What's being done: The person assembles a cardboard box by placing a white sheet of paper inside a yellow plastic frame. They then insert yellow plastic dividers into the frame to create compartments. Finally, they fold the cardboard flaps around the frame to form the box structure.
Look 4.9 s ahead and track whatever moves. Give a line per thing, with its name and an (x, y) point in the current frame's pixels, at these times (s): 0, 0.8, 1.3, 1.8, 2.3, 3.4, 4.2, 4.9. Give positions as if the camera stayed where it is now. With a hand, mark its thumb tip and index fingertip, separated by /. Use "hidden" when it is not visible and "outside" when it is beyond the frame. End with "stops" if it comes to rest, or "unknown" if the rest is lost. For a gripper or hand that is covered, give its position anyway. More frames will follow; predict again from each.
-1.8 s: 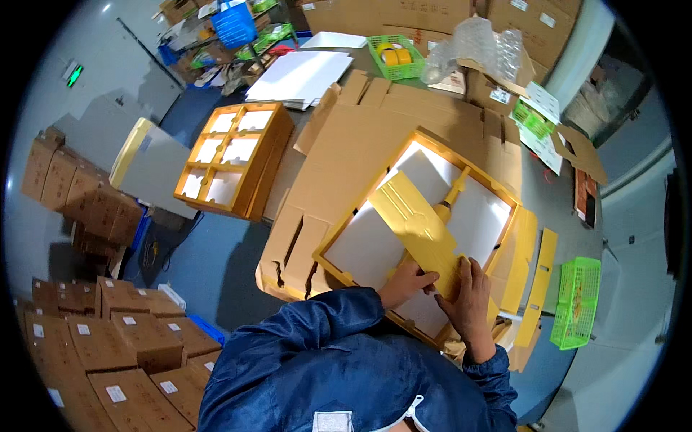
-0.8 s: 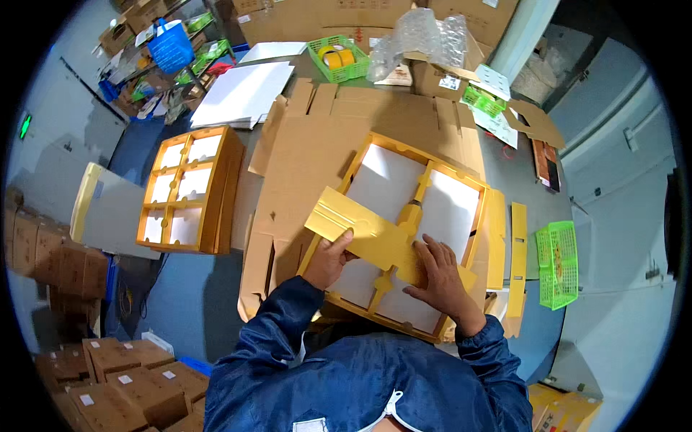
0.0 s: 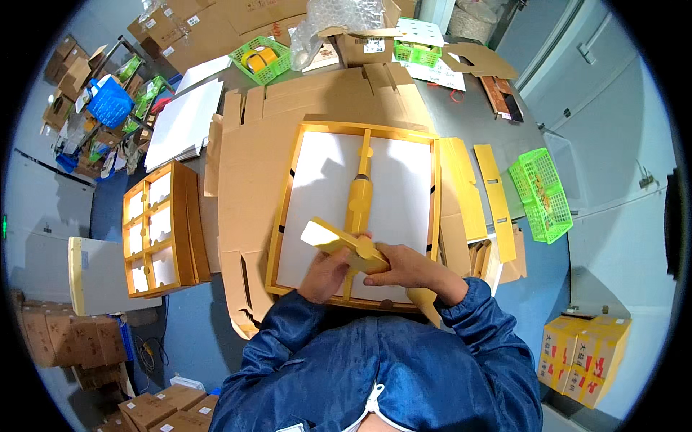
yellow divider strip: (373, 260) (334, 239) (342, 224) (374, 282) (359, 258) (363, 179) (362, 181) (367, 175)
left hand: (344, 249)/(355, 234) (265, 215)/(275, 199) (289, 238)/(261, 213) (350, 296)/(344, 290) (342, 262)/(338, 254) (296, 186)/(289, 182) (365, 194)/(356, 192) (364, 190)/(359, 190)
right hand: (371, 282)/(371, 250) (390, 274)/(397, 259) (413, 243)/(411, 237) (378, 285)/(370, 262) (356, 260)/(361, 252) (319, 180)/(326, 166) (372, 184)/(377, 182) (375, 182)/(379, 186)

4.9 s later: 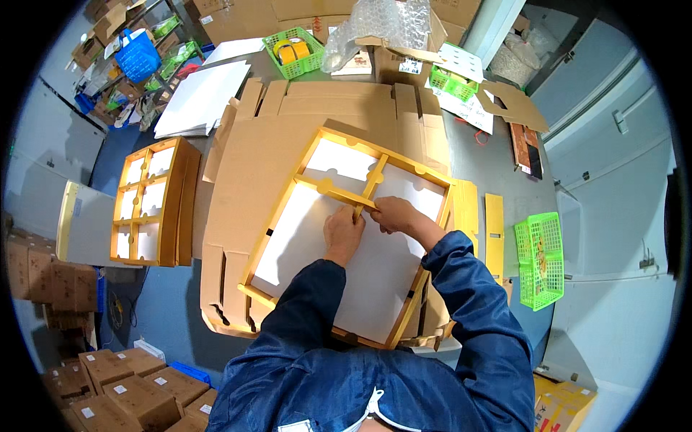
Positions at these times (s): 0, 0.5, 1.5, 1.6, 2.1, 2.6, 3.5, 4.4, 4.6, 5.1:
yellow tray with white lining: (350, 239) (354, 232) (352, 230) (355, 226) (355, 219) stops
yellow divider strip: (367, 203) (367, 200) (359, 202) (361, 199) (351, 180) stops
yellow divider strip: (467, 214) (467, 214) (467, 214) (467, 214) (459, 229) (472, 220) (397, 222) (334, 265) (345, 280) (351, 301)
left hand: (360, 218)/(354, 216) (402, 225)/(403, 198) (410, 221)/(408, 220) (413, 219)/(412, 218) (408, 194)/(414, 179) (430, 225)/(432, 213) (232, 246)/(235, 241) (304, 257)/(312, 247) (325, 278)/(332, 266) (333, 295)/(342, 287)
right hand: (373, 212)/(377, 217) (424, 217)/(436, 198) (417, 256)/(426, 249) (416, 255)/(426, 246) (448, 253)/(469, 245) (463, 259)/(489, 240) (409, 286)/(426, 248) (341, 303)/(356, 253) (332, 302)/(358, 259) (342, 321)/(360, 308)

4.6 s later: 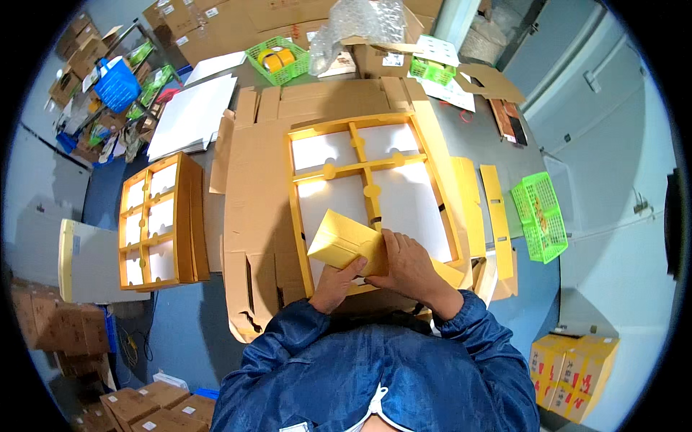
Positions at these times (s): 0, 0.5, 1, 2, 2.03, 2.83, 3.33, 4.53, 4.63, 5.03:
yellow divider strip: (378, 254) (388, 273) (392, 275) (351, 254) (350, 253) (388, 259) (395, 270) (365, 221) stops
left hand: (359, 255)/(362, 245) (370, 270)/(375, 263) (365, 264)/(369, 250) (284, 225)/(292, 214) (286, 225)/(294, 213) (333, 288)/(321, 277) (353, 293)/(345, 284) (304, 233)/(295, 217) (336, 229)/(333, 210) (365, 224)/(363, 218)
right hand: (370, 278)/(387, 232) (382, 294)/(394, 281) (384, 296)/(381, 275) (398, 288)/(401, 284) (397, 287)/(400, 285) (440, 262)/(438, 234) (362, 287)/(365, 278) (338, 227)/(341, 207) (368, 227)/(374, 207) (378, 226)/(385, 220)

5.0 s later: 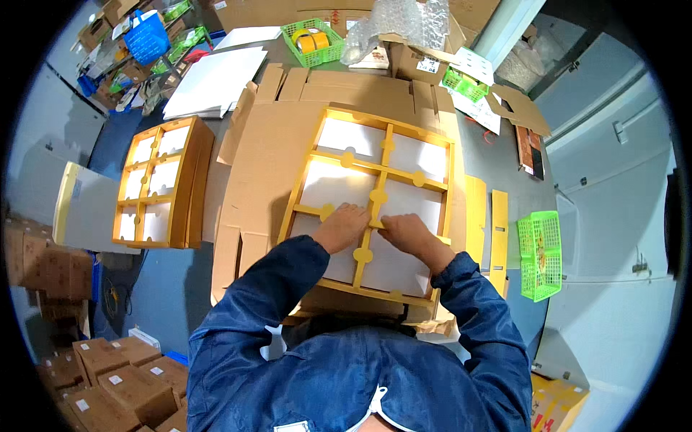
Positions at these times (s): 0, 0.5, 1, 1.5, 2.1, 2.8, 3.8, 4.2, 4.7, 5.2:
yellow tray with white lining: (374, 203) (374, 203) (374, 203) (369, 203) (365, 210) (374, 222) (356, 224) (209, 188) (127, 182) (140, 183)
yellow divider strip: (383, 170) (383, 170) (383, 170) (383, 170) (383, 170) (374, 185) (354, 180) (196, 141) (128, 167) (126, 185)
yellow divider strip: (369, 222) (367, 219) (372, 226) (361, 225) (354, 233) (381, 242) (365, 236) (222, 206) (112, 210) (134, 185)
left hand: (368, 226)/(366, 219) (368, 230)/(361, 231) (376, 234)/(368, 227) (417, 250)/(415, 244) (405, 249)/(404, 244) (307, 285)/(296, 272) (293, 301)/(275, 271) (175, 294)/(179, 272) (143, 232)/(153, 223) (146, 225)/(149, 228)
right hand: (380, 230)/(388, 226) (375, 227)/(383, 233) (398, 231)/(403, 214) (415, 279)/(427, 267) (418, 275)/(424, 274) (421, 251)/(432, 227) (444, 254)/(439, 245) (334, 211)/(330, 196) (301, 195)/(306, 173) (466, 286)/(473, 279)

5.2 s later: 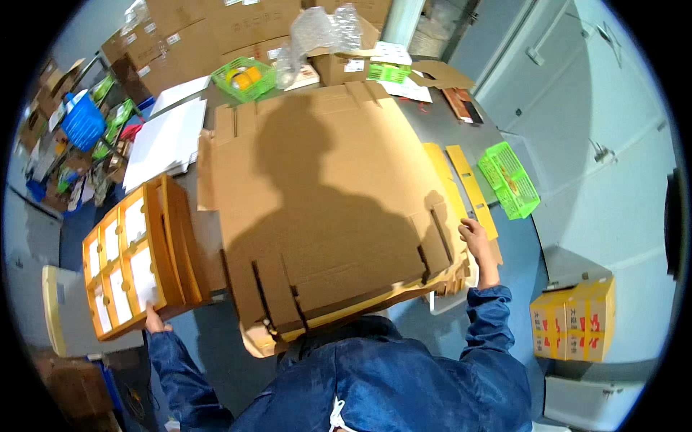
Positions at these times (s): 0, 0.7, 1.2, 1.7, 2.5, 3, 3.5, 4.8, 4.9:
flat die-cut cardboard box sheet: (330, 200) (337, 186) (335, 177) (334, 181) (334, 174) stops
left hand: (143, 300)/(146, 305) (389, 219)/(381, 199) (388, 226)/(382, 206) (413, 174)/(406, 165) (412, 175)/(410, 166) (410, 177)/(406, 169) (410, 177)/(407, 169) (414, 181)/(416, 173) (414, 183)/(415, 174)
right hand: (457, 224)/(459, 217) (420, 180)/(421, 176) (425, 173)/(423, 173) (416, 173)/(410, 172) stops

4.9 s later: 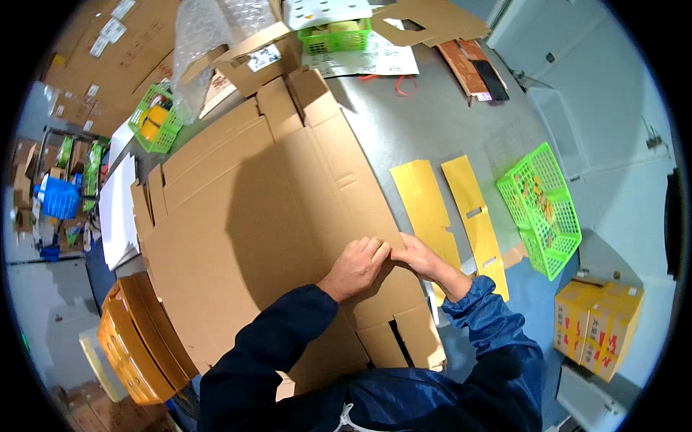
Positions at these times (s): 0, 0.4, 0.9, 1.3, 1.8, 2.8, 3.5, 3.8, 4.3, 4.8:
flat die-cut cardboard box sheet: (274, 248) (269, 249) (269, 248) (270, 248) (271, 247) (266, 253) (261, 247) (242, 249) (223, 262) (224, 261)
left hand: (383, 264)/(386, 249) (364, 241)/(367, 230) (349, 188)/(347, 176) (351, 189)/(348, 178) (347, 189)/(344, 175) (316, 203)/(310, 198) (314, 198)/(308, 197) (316, 193)/(311, 189) (206, 191)/(214, 184) (204, 174)/(208, 172)
right hand: (388, 253)/(379, 243) (364, 181)/(359, 172) (361, 180)/(353, 170) (363, 182)/(354, 171) (365, 186)/(353, 171) (334, 106)/(337, 102) (243, 107)/(245, 103) (210, 108)/(219, 101) (200, 167)/(201, 157) (204, 169)/(198, 161)

